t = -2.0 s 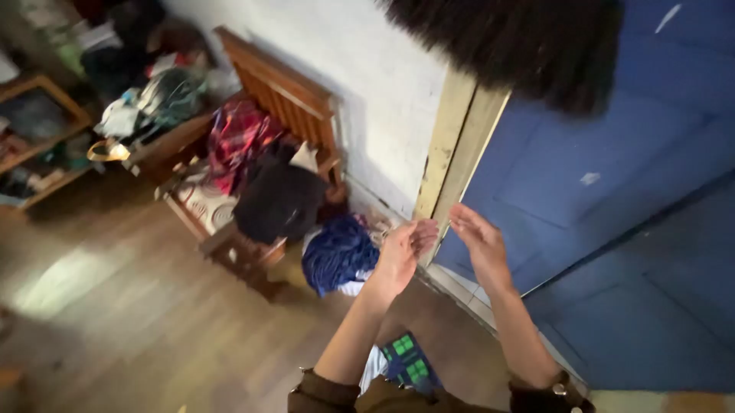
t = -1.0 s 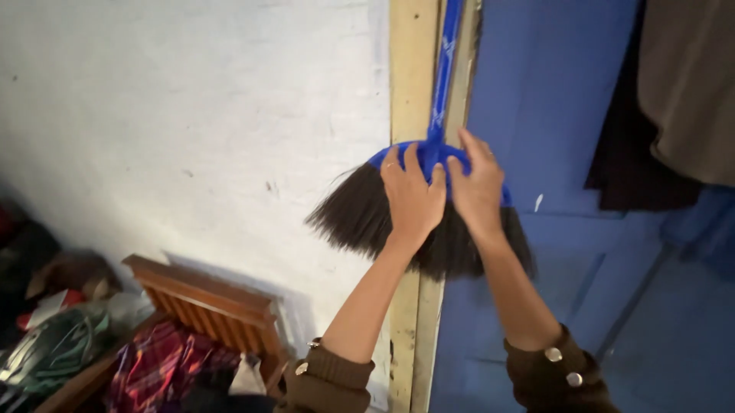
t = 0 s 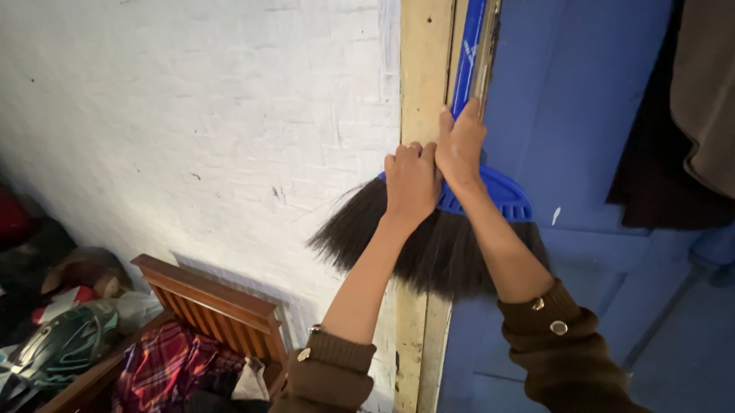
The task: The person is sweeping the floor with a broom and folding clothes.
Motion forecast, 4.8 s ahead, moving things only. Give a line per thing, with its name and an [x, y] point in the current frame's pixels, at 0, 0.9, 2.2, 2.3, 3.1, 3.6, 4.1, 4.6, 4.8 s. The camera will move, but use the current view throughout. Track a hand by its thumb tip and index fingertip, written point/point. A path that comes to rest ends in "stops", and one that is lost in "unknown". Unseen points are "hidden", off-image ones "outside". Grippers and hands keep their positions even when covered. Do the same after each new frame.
blue broom with black bristles: [446, 186] [425, 228] outside outside outside outside outside outside outside
left hand: [437, 166]/[434, 146] [426, 219]/[411, 208] outside outside outside outside outside outside outside
right hand: [446, 108]/[462, 102] [426, 144]/[432, 145] outside outside outside outside outside outside outside

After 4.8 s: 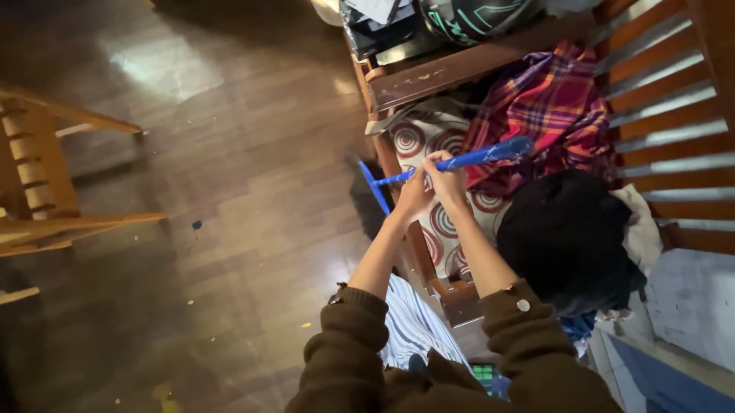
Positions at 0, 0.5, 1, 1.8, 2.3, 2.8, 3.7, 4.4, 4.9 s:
blue broom with black bristles: [423, 170] [422, 165] [417, 159] [373, 197] [373, 197] hidden hidden hidden hidden
wooden slatted chair with grey cloth: [40, 166] [40, 166] [40, 166] [40, 166] [40, 166] [40, 166] outside outside outside
left hand: [437, 187]/[431, 162] [432, 174]/[427, 150] [424, 171]/[419, 146] [265, 198]/[245, 178] [68, 237]/[35, 234] outside outside outside outside
right hand: [425, 158]/[428, 159] [430, 161]/[441, 144] [431, 161]/[448, 140] [273, 179]/[274, 163] [36, 203]/[32, 175] outside outside outside outside

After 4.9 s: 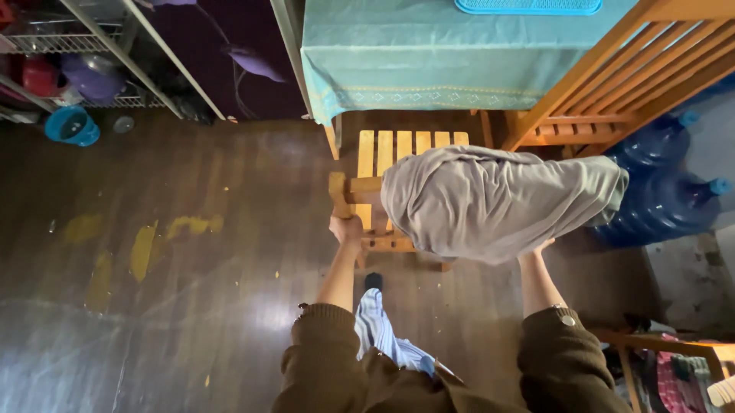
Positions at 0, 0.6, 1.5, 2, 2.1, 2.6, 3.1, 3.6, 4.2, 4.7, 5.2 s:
wooden slatted chair with grey cloth: [427, 195] [425, 150] [427, 106] [430, 93] [431, 92] [434, 83] [428, 78] [428, 78] [428, 78] [428, 78] hidden
left hand: [351, 215]/[345, 199] [353, 137]/[348, 136] [358, 76]/[354, 62] [366, 55]/[362, 48] [367, 54]/[362, 48] [367, 62]/[361, 55] [406, 90]/[398, 88] [474, 220]/[479, 217] [504, 404]/[506, 408] outside outside
right hand: [525, 195]/[546, 191] [522, 125]/[543, 126] [518, 79]/[530, 89] [513, 69]/[532, 77] [521, 67]/[532, 74] [516, 61]/[530, 67] [505, 106]/[514, 92] [530, 242]/[539, 234] outside outside outside

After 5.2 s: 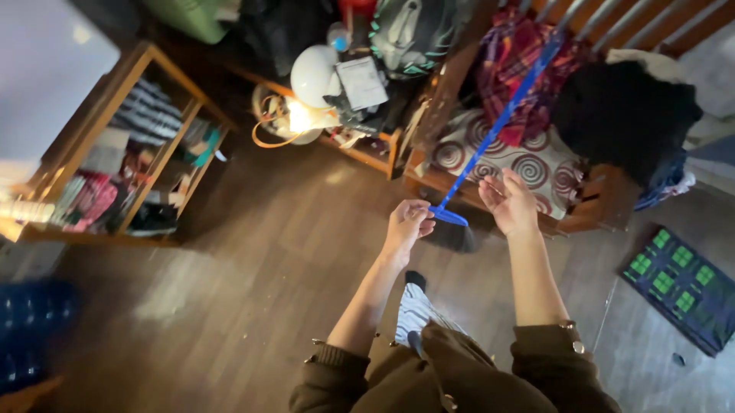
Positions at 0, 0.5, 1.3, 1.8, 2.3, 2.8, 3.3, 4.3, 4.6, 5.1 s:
red plaid cloth: [523, 75] [523, 75] [523, 75] [523, 75] [527, 72] [545, 83] [554, 101] [679, 139] [712, 182] outside
left hand: [424, 208]/[427, 205] [476, 157]/[478, 154] [534, 132]/[534, 122] [528, 114]/[512, 105] [518, 111]/[505, 110] [529, 60]/[540, 60] [563, 110]/[550, 116] [626, 152]/[622, 135] [661, 152]/[673, 167] outside
right hand: [508, 175]/[506, 169] [530, 115]/[526, 111] [547, 106]/[545, 102] [527, 103]/[549, 78] [534, 88]/[529, 73] [556, 107]/[539, 113] [629, 117]/[608, 120] outside outside outside

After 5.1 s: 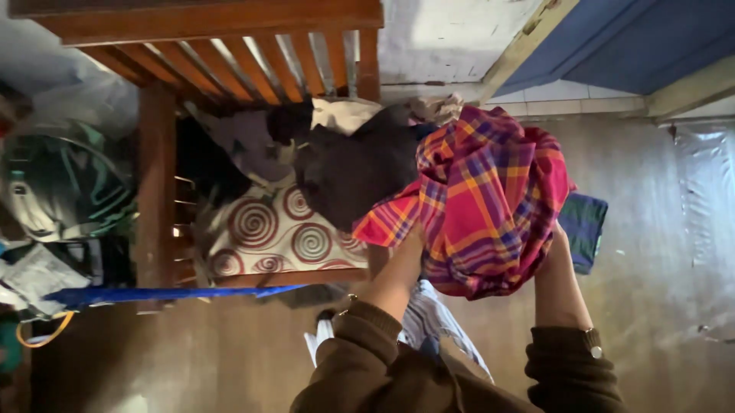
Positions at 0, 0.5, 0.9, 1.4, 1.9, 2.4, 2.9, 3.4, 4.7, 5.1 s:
red plaid cloth: [485, 201] [505, 164] [463, 127] [462, 144] [464, 136] [424, 119] stops
large black garment: [356, 172] [356, 172] [356, 172] [356, 172] [356, 172] [356, 172] [360, 187] [402, 202] [468, 129] [467, 143]
beige folded garment: [342, 115] [342, 115] [342, 115] [342, 115] [342, 115] [342, 115] [342, 115] [342, 115] [372, 158] [374, 160]
left hand: [426, 187]/[444, 185] [455, 181]/[452, 176] [456, 168]/[429, 162] [448, 163]/[423, 155] [452, 168]/[440, 158] [373, 199]/[375, 196] [314, 239]/[333, 225] [400, 219]/[413, 209] [418, 144]/[394, 121] [407, 141]/[398, 119]
right hand: [527, 167]/[526, 162] [535, 154]/[537, 149] [451, 158]/[453, 131] [439, 176]/[433, 165] [446, 171]/[443, 171] [372, 181]/[364, 139] [378, 221]/[356, 217] [436, 234]/[429, 173] [447, 163]/[455, 132] [439, 175]/[440, 156]

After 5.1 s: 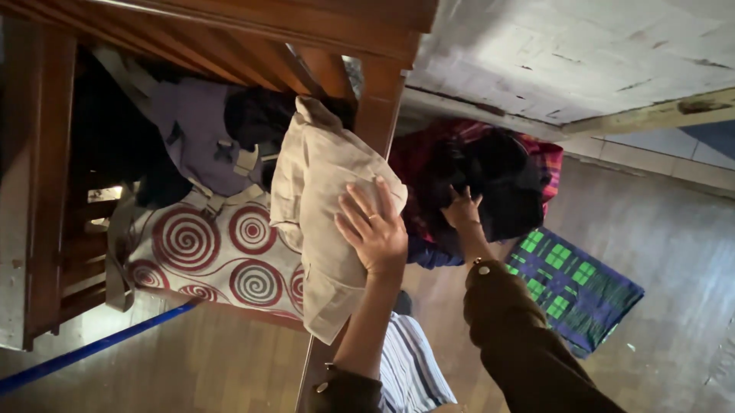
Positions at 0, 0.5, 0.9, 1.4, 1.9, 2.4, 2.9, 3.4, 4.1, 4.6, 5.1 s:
large black garment: [488, 184] [474, 194] stops
beige folded garment: [333, 212] [326, 209] [317, 240] [315, 277] [402, 352] [432, 394] [322, 307] [326, 269] [346, 260] [339, 263] [283, 354]
small black cloth: [257, 115] [257, 115] [257, 115] [257, 115] [257, 115] [257, 115] [257, 115] [257, 115] [293, 119] [291, 96] [261, 237]
left hand: [386, 202]/[377, 174] [390, 224]/[367, 189] [279, 267]/[302, 267] [266, 331]/[269, 302] outside outside [273, 363]/[268, 337] [314, 265]/[263, 264] [331, 244]/[318, 232] [303, 246]/[301, 237] [263, 294]/[225, 250]
right hand: [439, 208]/[450, 183] [363, 159]/[389, 137] [288, 279]/[288, 239] [370, 356]/[375, 313] [483, 391]/[496, 336] [500, 402]/[518, 347] [332, 265]/[332, 233] [347, 243]/[320, 228] [334, 159]/[310, 130] [316, 69]/[314, 49] [220, 295]/[200, 233]

